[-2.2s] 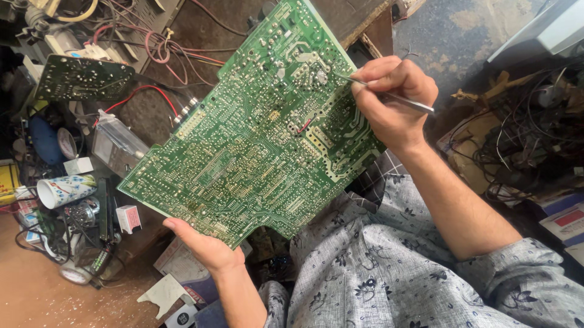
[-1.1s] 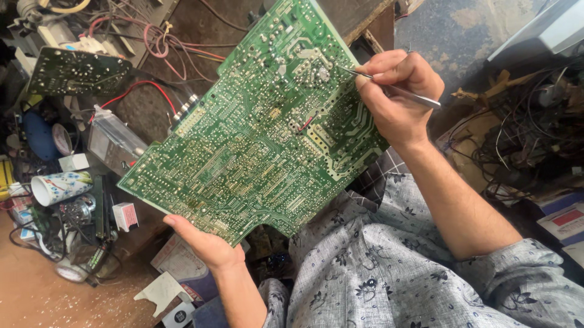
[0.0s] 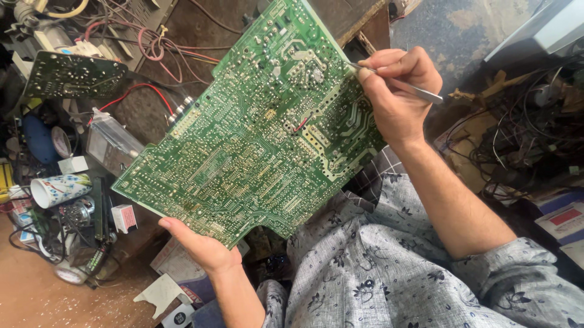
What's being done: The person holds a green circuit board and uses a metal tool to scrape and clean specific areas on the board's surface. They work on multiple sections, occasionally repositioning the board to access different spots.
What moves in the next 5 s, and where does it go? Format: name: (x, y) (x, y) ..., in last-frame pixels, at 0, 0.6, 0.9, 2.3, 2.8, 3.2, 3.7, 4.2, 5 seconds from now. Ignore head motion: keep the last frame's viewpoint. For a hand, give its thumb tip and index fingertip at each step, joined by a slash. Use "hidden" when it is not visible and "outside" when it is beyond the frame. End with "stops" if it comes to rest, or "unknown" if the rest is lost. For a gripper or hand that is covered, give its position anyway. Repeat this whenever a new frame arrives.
metal tweezers: (394, 81) (393, 86) (387, 88) (372, 81) (376, 83) (371, 87) (374, 86) (375, 80) (376, 91)
left hand: (161, 225)/(170, 191) (160, 225)/(169, 192) (157, 228)/(165, 192) (162, 230)/(172, 198) (162, 232)/(171, 198) (163, 235)/(171, 203) (158, 243)/(166, 208) (163, 233)/(171, 201) (165, 229)/(174, 197)
right hand: (365, 71)/(384, 77) (363, 76)/(382, 81) (357, 78)/(375, 82) (341, 78)/(359, 80) (342, 77)/(362, 80) (340, 77)/(359, 83) (344, 77)/(362, 82) (344, 78)/(364, 79) (345, 81)/(364, 89)

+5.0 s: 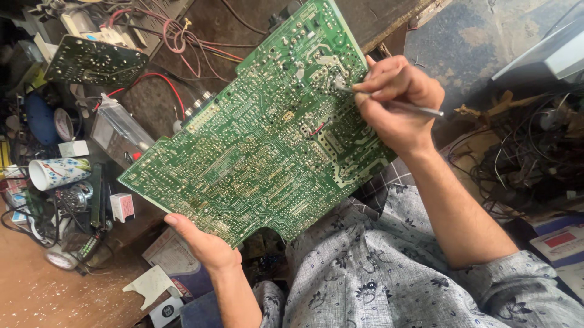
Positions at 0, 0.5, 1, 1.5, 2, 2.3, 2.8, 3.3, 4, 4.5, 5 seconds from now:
left hand: (167, 221)/(177, 189) (160, 228)/(170, 195) (159, 229)/(169, 196) (157, 231)/(167, 199) (159, 232)/(168, 198) (160, 234)/(170, 199) (161, 234)/(171, 199) (163, 234)/(173, 199) (168, 227)/(178, 192) (167, 225)/(177, 189) (170, 225)/(182, 191)

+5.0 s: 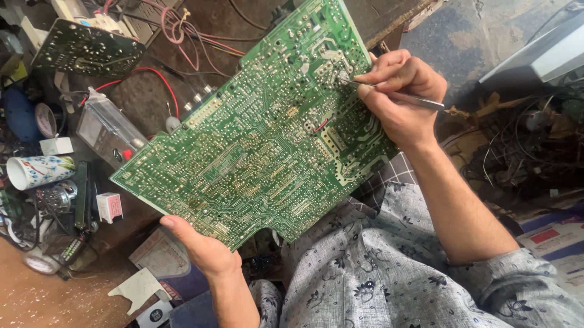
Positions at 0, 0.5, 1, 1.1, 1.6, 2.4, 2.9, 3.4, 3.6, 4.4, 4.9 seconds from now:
large green circuit board: (270, 137) (272, 140) (274, 141) (274, 141) (273, 140) (273, 137) (265, 134) (247, 138) (243, 133) (267, 127) (269, 125)
metal tweezers: (394, 94) (397, 94) (395, 96) (393, 100) (394, 93) (395, 92) (387, 93) (370, 88) (365, 84) (402, 79) (405, 75)
left hand: (163, 224)/(175, 189) (166, 224)/(179, 190) (165, 226)/(176, 191) (166, 227)/(177, 192) (166, 226)/(177, 193) (166, 227)/(176, 192) (165, 222)/(177, 188) (171, 161)/(181, 139) (164, 144)/(176, 126) (182, 202)/(186, 173) (182, 197)/(193, 164)
right hand: (364, 86)/(384, 91) (369, 84)/(390, 91) (366, 89)/(387, 95) (366, 90)/(388, 96) (367, 85)/(388, 92) (367, 83)/(390, 91) (359, 86)/(378, 91) (337, 79)/(355, 84) (334, 76)/(353, 78) (364, 67)/(385, 69) (370, 65)/(391, 67)

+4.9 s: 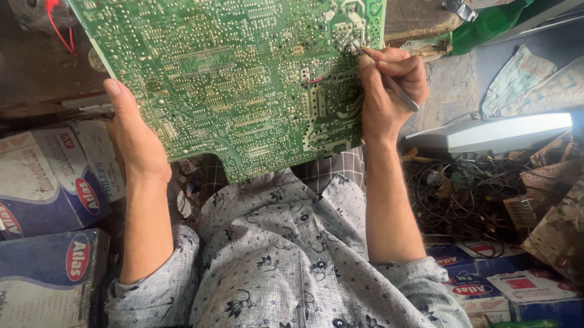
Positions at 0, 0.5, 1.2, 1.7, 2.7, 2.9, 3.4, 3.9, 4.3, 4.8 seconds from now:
large green circuit board: (245, 68) (244, 68) (245, 71) (246, 72) (246, 74) (244, 76) (245, 78) (243, 77) (243, 76) (245, 81)
metal tweezers: (389, 79) (386, 82) (389, 84) (387, 83) (393, 85) (388, 86) (390, 85) (385, 87) (400, 86) (434, 47)
left hand: (108, 87)/(134, 65) (107, 85)/(130, 62) (110, 91)/(129, 67) (112, 94)/(132, 67) (112, 96)/(128, 71) (112, 98)/(125, 74) (113, 100)/(123, 82) (112, 99)/(121, 80) (111, 98)/(122, 75) (113, 102)/(137, 75)
right hand: (366, 57)/(382, 67) (366, 55)/(380, 68) (370, 55)/(383, 69) (370, 55)/(384, 69) (375, 64)/(392, 78) (369, 66)/(386, 78) (371, 65)/(386, 78) (369, 65)/(383, 79) (382, 66)/(400, 77) (422, 42)/(443, 36)

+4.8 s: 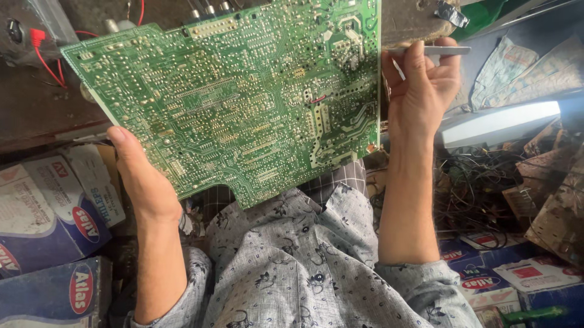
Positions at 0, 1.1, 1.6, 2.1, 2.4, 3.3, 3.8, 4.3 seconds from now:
metal tweezers: (427, 51) (415, 30) (428, 74) (397, 101) (384, 100) (386, 100) (386, 102) (379, 105)
left hand: (111, 134)/(131, 101) (110, 133)/(131, 101) (112, 130)/(126, 101) (111, 129)/(127, 101) (110, 129)/(125, 101) (103, 134)/(107, 104) (99, 136)/(102, 107) (99, 140)/(102, 109)
right hand: (415, 48)/(434, 40) (377, 36)/(417, 20) (411, 63)/(427, 64) (377, 83)/(398, 92) (367, 82)/(384, 97) (368, 82)/(386, 95) (368, 81)/(385, 96) (364, 84)/(380, 100)

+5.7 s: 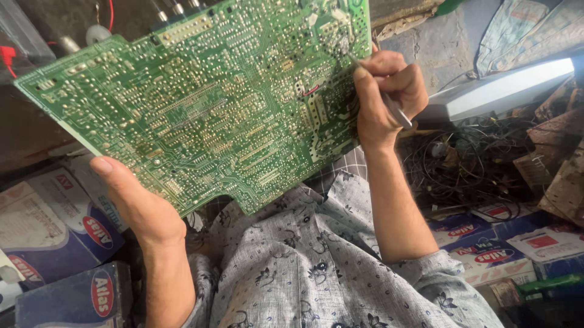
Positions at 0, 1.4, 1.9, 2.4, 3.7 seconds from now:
large green circuit board: (228, 101) (241, 98) (242, 97) (246, 95) (250, 83)
metal tweezers: (383, 96) (374, 92) (376, 94) (382, 90) (390, 75)
left hand: (100, 169)/(99, 130) (334, 49)/outside unknown
right hand: (364, 66)/(381, 84) (356, 66)/(371, 86) (360, 69)/(372, 87) (365, 64)/(378, 76) (365, 53)/(377, 63)

